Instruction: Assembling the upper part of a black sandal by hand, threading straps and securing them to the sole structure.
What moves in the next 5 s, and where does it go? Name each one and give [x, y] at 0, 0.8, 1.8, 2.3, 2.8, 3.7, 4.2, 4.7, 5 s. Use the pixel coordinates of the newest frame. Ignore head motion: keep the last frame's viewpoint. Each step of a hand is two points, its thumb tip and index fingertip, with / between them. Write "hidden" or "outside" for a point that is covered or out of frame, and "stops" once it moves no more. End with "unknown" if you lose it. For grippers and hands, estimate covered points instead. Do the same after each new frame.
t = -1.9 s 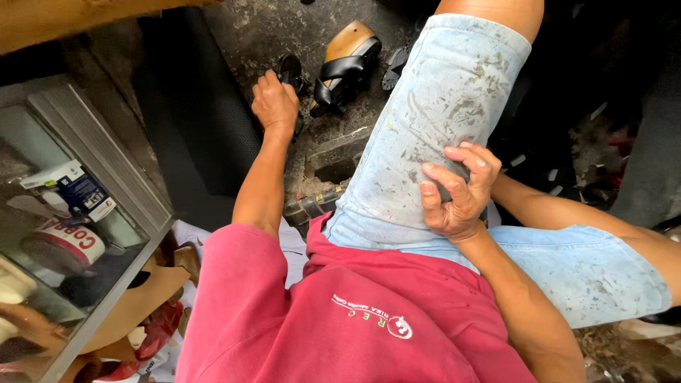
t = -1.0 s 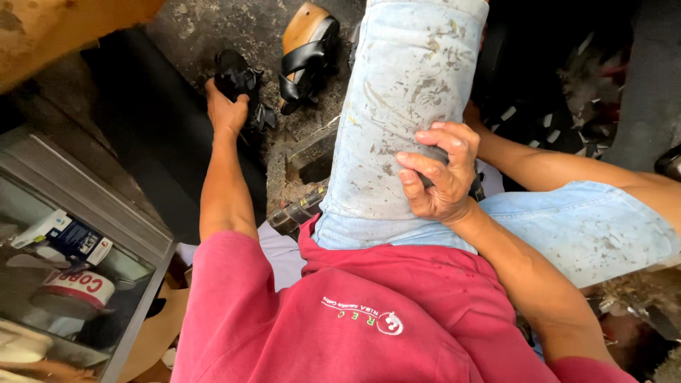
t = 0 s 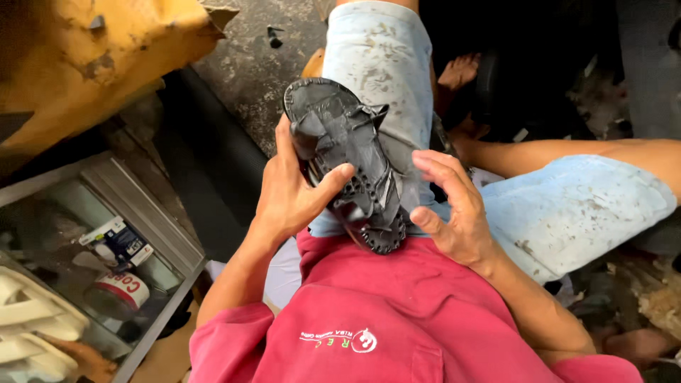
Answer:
black sandal on a shoe last: [346, 165] [375, 134] [420, 199] outside outside outside [667, 183] [678, 183] [672, 191]
left hand: [353, 164]/[292, 105] [397, 176]/[378, 72] [405, 154]/[406, 85] outside [668, 132]/outside [623, 171]/[661, 151] [610, 173]/[663, 152] [616, 170]/[665, 149] [610, 173]/[670, 154]
right hand: [411, 213]/[416, 159] [375, 142]/[393, 83] [441, 160]/[448, 140] outside outside outside outside outside outside

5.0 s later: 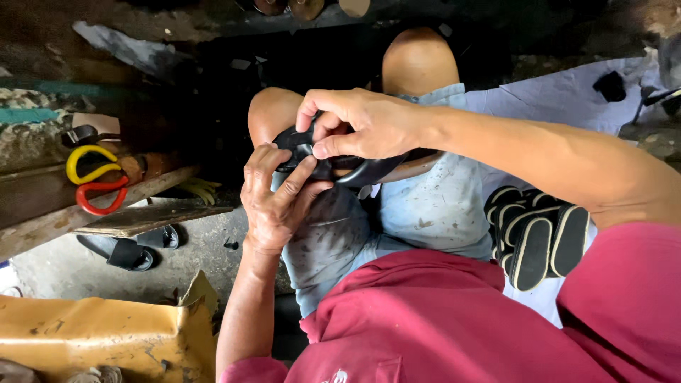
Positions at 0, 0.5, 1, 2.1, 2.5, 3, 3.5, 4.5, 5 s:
left hand: [328, 180]/[313, 157] [338, 182]/[324, 152] [337, 179]/[330, 156] [385, 162]/[375, 164] [389, 145]/[380, 150] [382, 183]/[376, 169] [392, 179]/[390, 158] [392, 181]/[399, 160] [413, 181]/[392, 150]
right hand: [317, 151]/[302, 132] [328, 147]/[320, 130] [335, 137]/[318, 112] [399, 155]/[401, 154] [393, 146]/[398, 136] [395, 145]/[394, 130] [403, 141]/[406, 132] [407, 145]/[418, 136] [405, 148]/[406, 135]

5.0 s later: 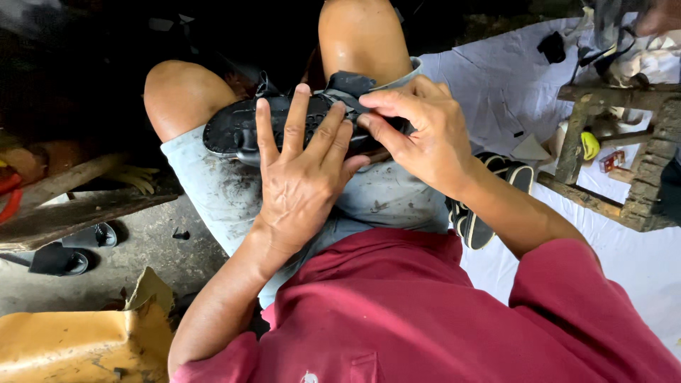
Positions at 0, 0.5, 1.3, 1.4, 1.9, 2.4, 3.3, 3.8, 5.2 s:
black sandal on a shoe last: [303, 126] [307, 126] [310, 131] [309, 121] [246, 116] [329, 92] [273, 107] [267, 111] [243, 111]
wooden-handled hammer: hidden hidden hidden hidden hidden [387, 182] [435, 125] [391, 68] [403, 56]
left hand: [373, 156]/[347, 121] [327, 171]/[277, 140] [244, 160]/[267, 129] [235, 142]/[261, 100] [217, 119]/[211, 56] [337, 90]/[324, 46] [319, 82]/[293, 47] [313, 93]/[287, 42] [115, 145]/[185, 107]
right hand: [362, 118]/[362, 103] [357, 152]/[351, 132] [361, 175]/[360, 129] [352, 176]/[354, 132] [453, 144]/[457, 127] [395, 177]/[412, 182] [411, 146]/[426, 124] [378, 98]/[398, 82] [374, 120]/[378, 110]

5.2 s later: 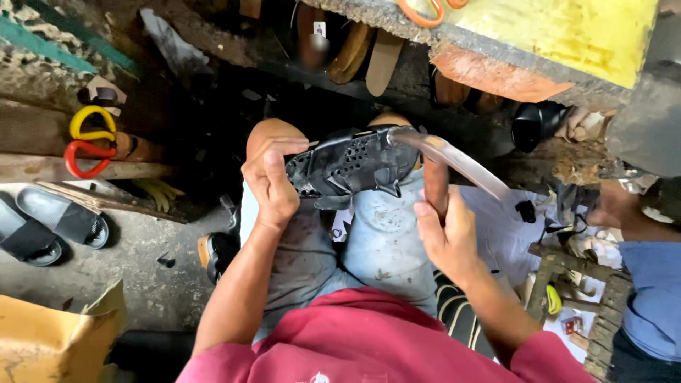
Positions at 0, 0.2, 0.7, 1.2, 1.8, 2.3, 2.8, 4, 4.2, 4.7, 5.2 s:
black sandal on a shoe last: [349, 164] [350, 163] [347, 168] [364, 175] [346, 167] [333, 177] [338, 186] [329, 186] stops
wooden-handled hammer: [436, 176] [381, 186] [369, 201] [384, 271] stops
orange-handled scissors: [428, 6] [428, 6] [428, 6] [428, 6] [224, 91] [27, 94] [67, 94] [39, 132] [44, 135] [41, 105] [37, 74]
left hand: [268, 153]/[308, 149] [269, 151]/[308, 150] [242, 173]/[304, 158] [292, 168]/[315, 168] [270, 168]/[293, 168] [253, 171]/[280, 168] [261, 176]/[285, 174] [235, 188]/[241, 174] [268, 196]/[253, 163] [265, 198]/[252, 165] [255, 193]/[248, 163]
right hand: [418, 204]/[420, 200] [375, 213]/[384, 209] [359, 229]/[369, 238] [425, 47]/[438, 6] [281, 87]/[287, 69] [55, 78]/outside [99, 83]/[84, 56] [78, 132]/[69, 120] [48, 134]/[27, 106] [42, 121]/[42, 117] [44, 56]/[31, 47]

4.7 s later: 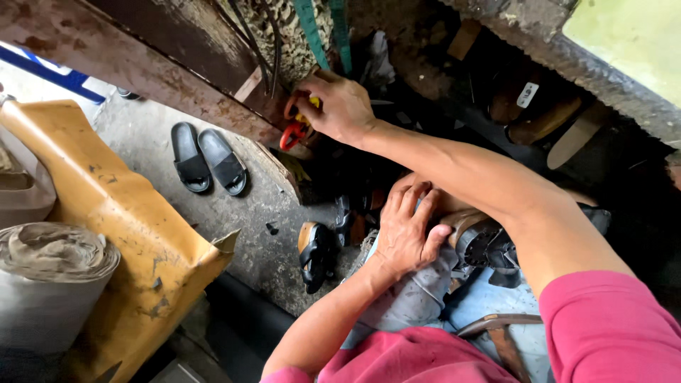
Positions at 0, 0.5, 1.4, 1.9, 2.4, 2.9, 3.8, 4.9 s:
black sandal on a shoe last: [495, 245] [495, 245] [495, 245] [495, 245] [495, 245] [495, 245] [525, 237] [530, 255]
orange-handled scissors: [303, 84] [314, 61] [316, 77] stops
small dark-handled tool: hidden hidden [344, 77] [363, 60] [370, 67] [338, 77] [350, 97] [350, 97]
left hand: [447, 229]/[438, 191] [440, 220]/[433, 187] [437, 215]/[433, 182] [418, 160]/[409, 171] [311, 74]/[308, 91] [310, 72]/[315, 79] [487, 287]/[479, 208] [496, 277]/[511, 236]
right hand: [297, 96]/[296, 92] [324, 49]/[321, 40] [342, 84]/[333, 73] [353, 60]/[353, 51] [355, 73]/[356, 62] [331, 82]/[318, 62] [541, 367]/[552, 379] [517, 277]/[508, 275]

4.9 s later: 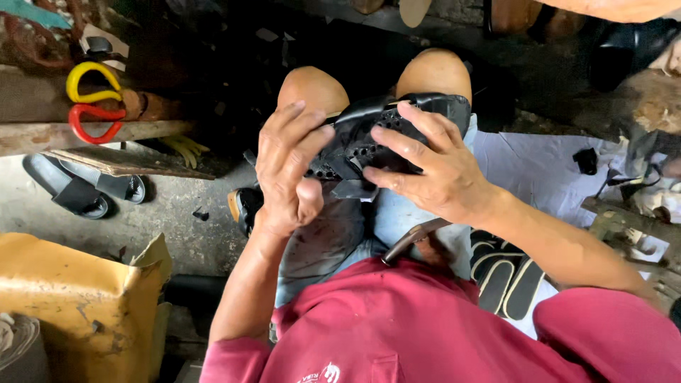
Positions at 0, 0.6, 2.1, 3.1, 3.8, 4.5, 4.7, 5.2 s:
black sandal on a shoe last: [378, 140] [368, 128] [362, 125] [360, 133] [363, 131] [367, 132] [379, 129] [386, 135]
left hand: [308, 192]/[331, 133] [348, 173]/[346, 164] [339, 128]/[335, 126] [327, 130]/[301, 92] [273, 117]/[300, 90] [288, 132]/[312, 102] [294, 137]/[313, 103] [296, 148]/[314, 113]
right hand: [380, 168]/[366, 172] [373, 174]/[375, 163] [356, 138]/[359, 131] [356, 147]/[373, 106] [355, 124]/[350, 111] [348, 168]/[362, 109] [352, 163]/[351, 150] [346, 175]/[353, 157]

